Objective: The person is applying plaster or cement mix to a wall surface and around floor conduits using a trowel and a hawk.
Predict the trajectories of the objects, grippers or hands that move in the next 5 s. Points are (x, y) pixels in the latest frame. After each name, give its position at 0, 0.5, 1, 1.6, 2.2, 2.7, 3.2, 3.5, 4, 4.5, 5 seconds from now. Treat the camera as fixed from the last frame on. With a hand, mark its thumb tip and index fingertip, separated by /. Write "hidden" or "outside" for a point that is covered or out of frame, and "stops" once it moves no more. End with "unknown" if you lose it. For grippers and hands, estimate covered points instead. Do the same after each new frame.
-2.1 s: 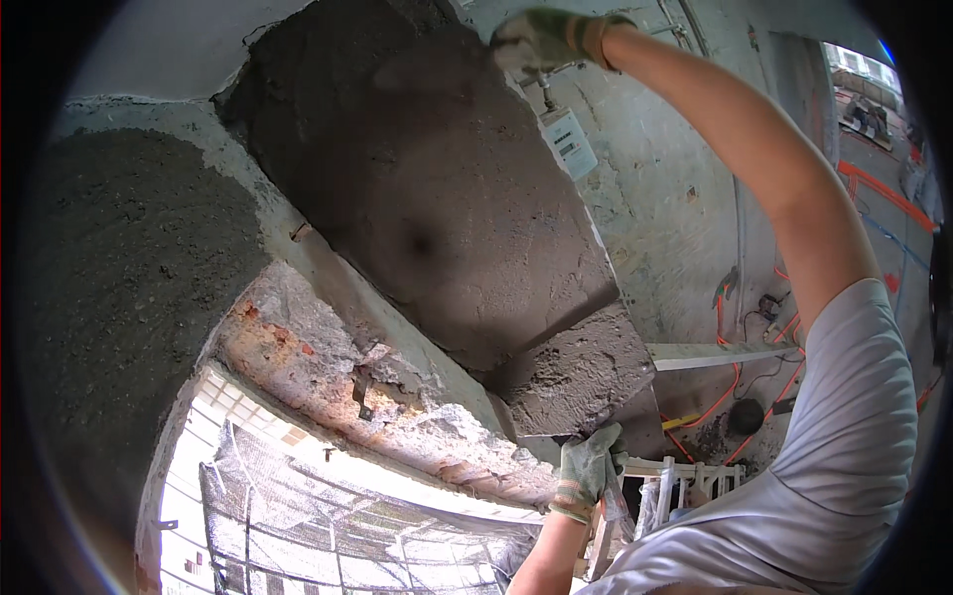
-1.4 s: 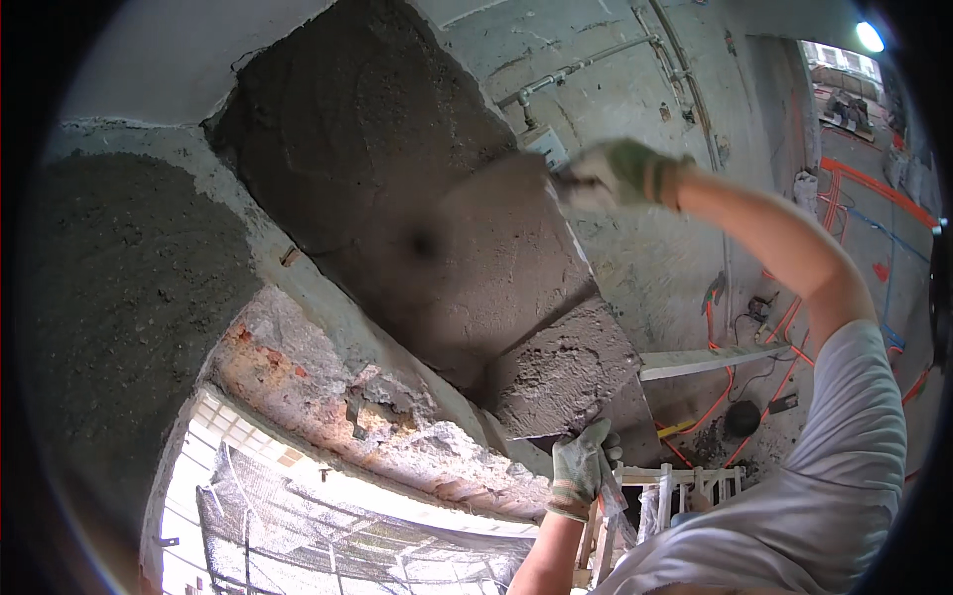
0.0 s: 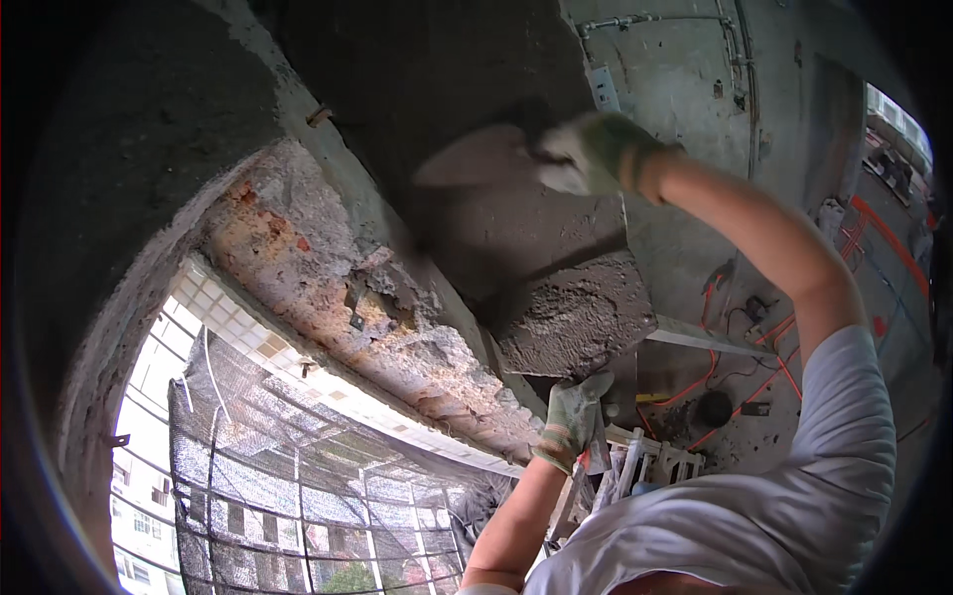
pointed steel trowel with wooden handle: (494, 155) (510, 202) (523, 243) (462, 21) (577, 169) (611, 336) (623, 333) (595, 316) (576, 236) outside outside
rectangular plastering hawk: (575, 318) (562, 326) (561, 327) (573, 321) (570, 310) (590, 332) (602, 362) (576, 341) (576, 324) (574, 338) (566, 347)
left hand: (609, 376)/(611, 377) (595, 384)/(596, 390) (592, 374)/(592, 376) (607, 384)/(609, 388) (604, 365)/(600, 362) (611, 393)/(615, 391) (602, 433)/(603, 428) (592, 397)/(591, 397) (575, 410)/(558, 405) (587, 441)/(596, 418) (590, 430)/(591, 429)
right hand: (545, 173)/(557, 164) outside (565, 259)/(571, 245) (513, 34)/(521, 22) (612, 185)/(616, 164) (654, 352)/(652, 334) (670, 342)/(664, 331) (635, 342)/(638, 328) (643, 244)/(640, 215) outside outside

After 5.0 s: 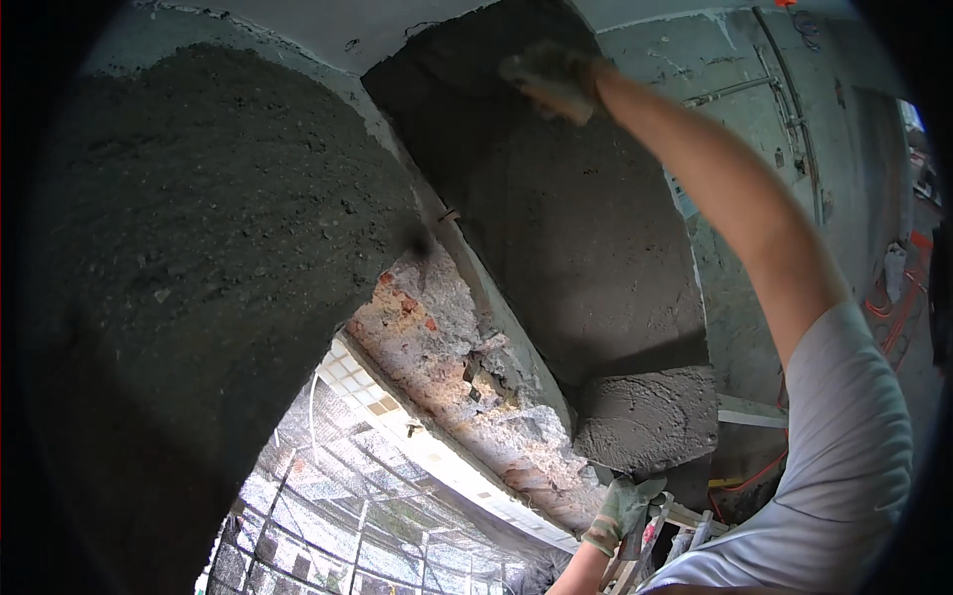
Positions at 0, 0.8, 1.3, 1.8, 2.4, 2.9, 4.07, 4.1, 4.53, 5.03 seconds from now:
pointed steel trowel with wooden handle: (476, 62) (476, 36) (456, 126) (484, 30) (546, 5) (570, 15) (685, 107) (671, 102) (565, 19) (701, 409)
rectangular plastering hawk: (646, 419) (654, 418) (652, 420) (667, 409) (679, 394) (669, 403) (710, 408) (705, 410) (688, 410) (669, 444)
left hand: (661, 488)/(661, 489) (668, 483)/(669, 490) (669, 482)/(669, 489) (678, 476)/(681, 477) (693, 459)/(690, 470) (687, 464)/(684, 472) (719, 465)/(718, 468) (717, 465)/(716, 469) (702, 463)/(702, 468) (682, 491)/(681, 495)
right hand: (498, 90)/(508, 99) (501, 41)/(515, 44) (477, 145)/(486, 168) (506, 46)/(522, 49) (577, 0)/(592, 14) (615, 17)/(629, 37) (674, 138)/(667, 160) (663, 128)/(656, 149) (559, 38)/(556, 69) (727, 449)/(729, 432)

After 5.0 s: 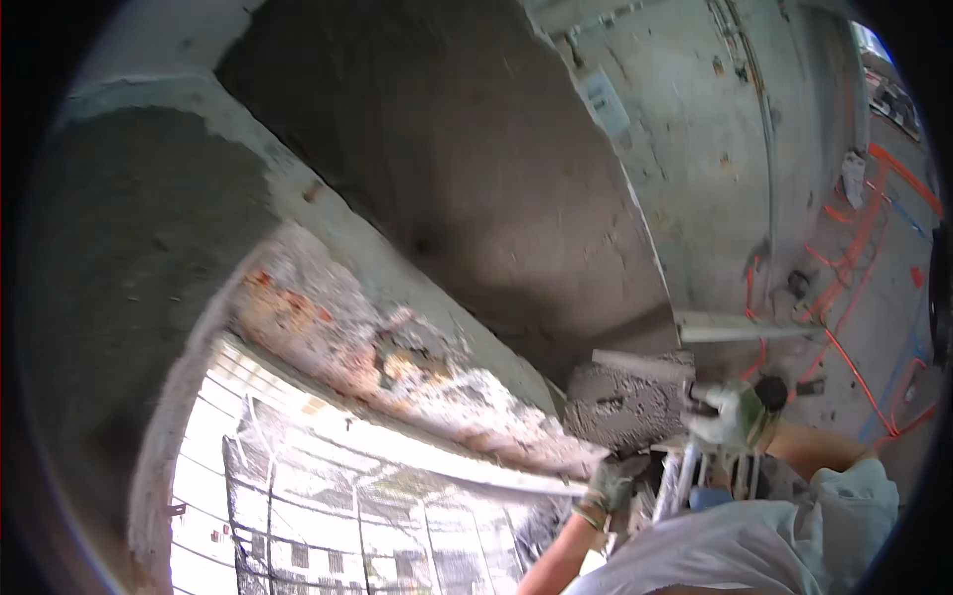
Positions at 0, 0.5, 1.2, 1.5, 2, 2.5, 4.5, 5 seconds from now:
pointed steel trowel with wooden handle: (655, 369) (663, 391) (639, 352) (609, 376) (614, 379) (615, 394) hidden hidden
rectangular plastering hawk: (625, 405) (585, 491) (580, 450) (574, 469) (576, 468) (574, 486) (785, 556) (806, 534)
left hand: (647, 457)/(647, 461) (583, 526)/(581, 525) (591, 478)/(594, 482) (597, 470)/(603, 471) (595, 471)/(599, 473) (594, 488)/(594, 489) (794, 539)/(791, 540) (815, 519)/(812, 520)
right hand: (692, 416)/(692, 395) (666, 399)/(662, 393) (616, 396)/(613, 390) (620, 393)/(615, 386) (626, 393)/(623, 385) (627, 414)/(626, 410) (728, 488)/(725, 486) (739, 497)/(738, 492)

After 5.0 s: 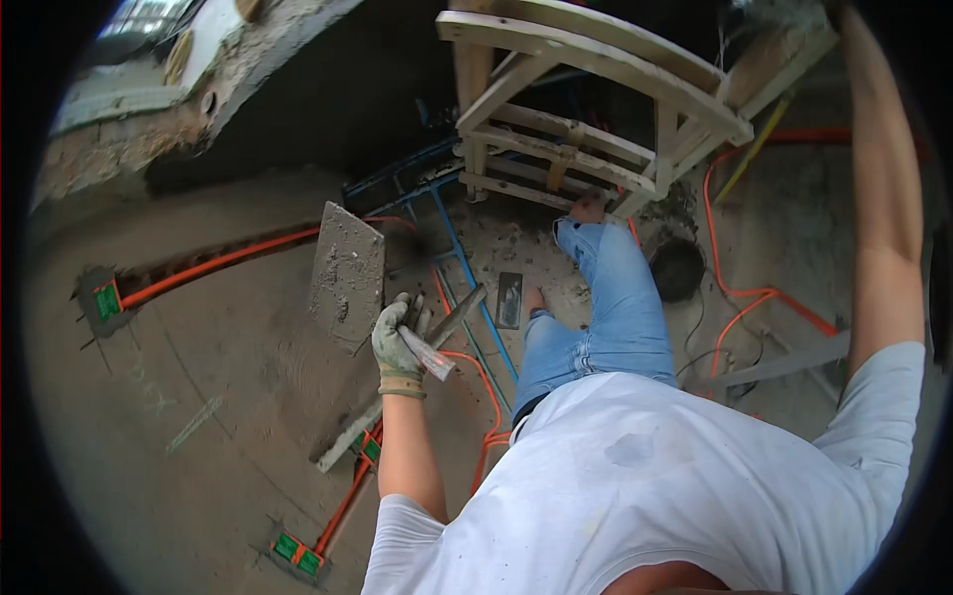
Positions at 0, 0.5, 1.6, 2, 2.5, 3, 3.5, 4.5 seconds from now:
pointed steel trowel with wooden handle: hidden hidden (682, 534) (510, 582) (453, 563) (445, 583) (431, 580) (739, 387)
rectangular plastering hawk: (347, 277) (460, 402) outside outside outside outside (435, 588) (637, 384)
wooden stepladder: (588, 86) (577, 309) (643, 572) (506, 537) (448, 540) outside (458, 594) (551, 511)
left hand: (395, 313)/(398, 302) (500, 406)/(502, 396) outside outside (350, 579)/(335, 574) outside/(421, 587) (457, 583)/(453, 573) (630, 425)/(626, 417)

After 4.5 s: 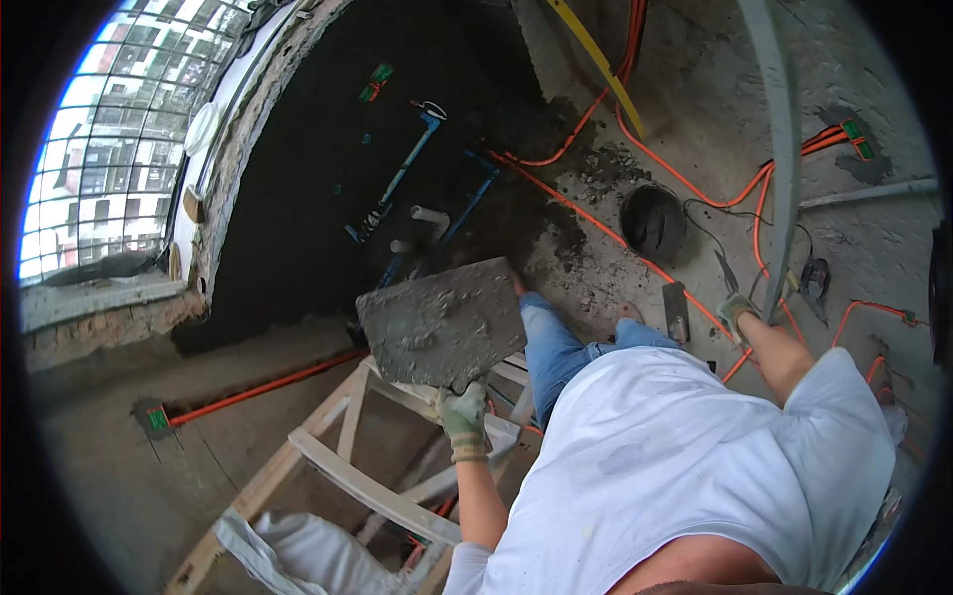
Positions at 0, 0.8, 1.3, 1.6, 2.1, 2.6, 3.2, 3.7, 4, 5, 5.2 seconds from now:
pointed steel trowel with wooden handle: (728, 277) (536, 108) (611, 157) (601, 182) (552, 159) (568, 145) (589, 138) (585, 135) (589, 158) (603, 165) (599, 167)
rectangular plastering hawk: (441, 323) (443, 81) (466, 94) (463, 105) (461, 103) (520, 106) (556, 114) (573, 105) (586, 116) (601, 124) (602, 128)
black mortar bucket: (654, 222) (654, 222) (654, 222) (654, 222) (608, 178) (583, 151) (601, 160) stops
left hand: (475, 377)/(470, 370) (427, 99)/(426, 91) (462, 104)/(460, 99) (455, 119)/(454, 111) (452, 124)/(450, 115) (532, 130)/(532, 131) (553, 131)/(557, 131) (569, 121)/(570, 121) (580, 134)/(581, 133) (588, 144)/(591, 141) (588, 142)/(591, 140)
right hand: (723, 325)/(719, 323) (529, 125)/(532, 127) (600, 168)/(605, 170) (596, 196)/(597, 198) (549, 169)/(555, 171) (574, 160)/(579, 162) (595, 145)/(597, 147) (588, 142)/(595, 144) (591, 161)/(597, 166) (600, 174)/(607, 176) (597, 174)/(604, 177)

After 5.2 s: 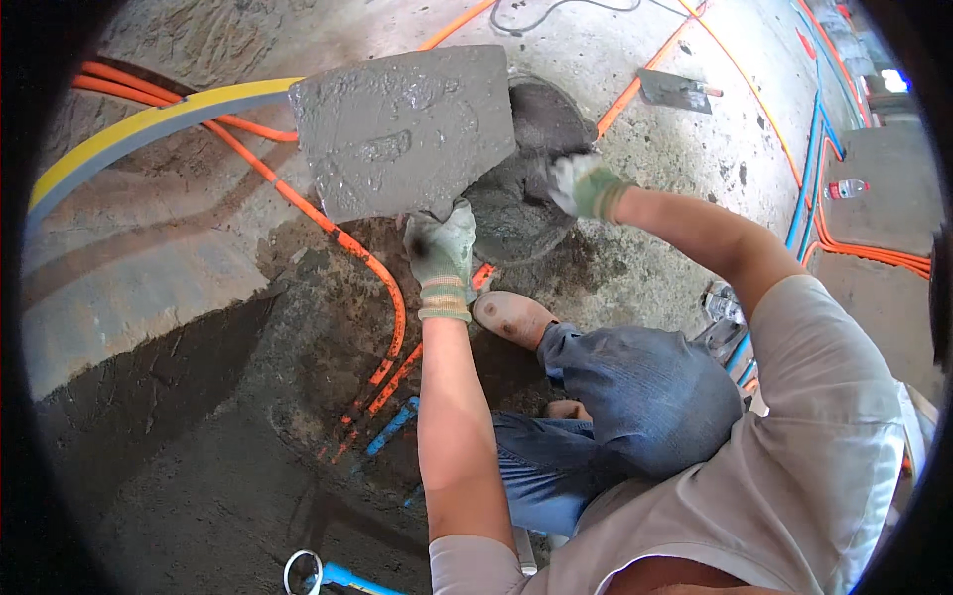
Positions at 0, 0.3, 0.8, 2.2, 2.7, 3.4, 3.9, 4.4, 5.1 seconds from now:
pointed steel trowel with wooden handle: (529, 178) (530, 177) (514, 205) outside hidden hidden hidden hidden hidden
rectangular plastering hawk: (404, 134) (391, 135) (380, 142) (293, 552) outside outside outside outside outside
left hand: (459, 198)/(445, 189) (449, 201)/(436, 192) (443, 200)/(432, 189) (400, 575)/(403, 566) outside outside outside outside outside
right hand: (560, 189)/(563, 169) (571, 185)/(582, 171) (536, 227)/(549, 228) outside unknown

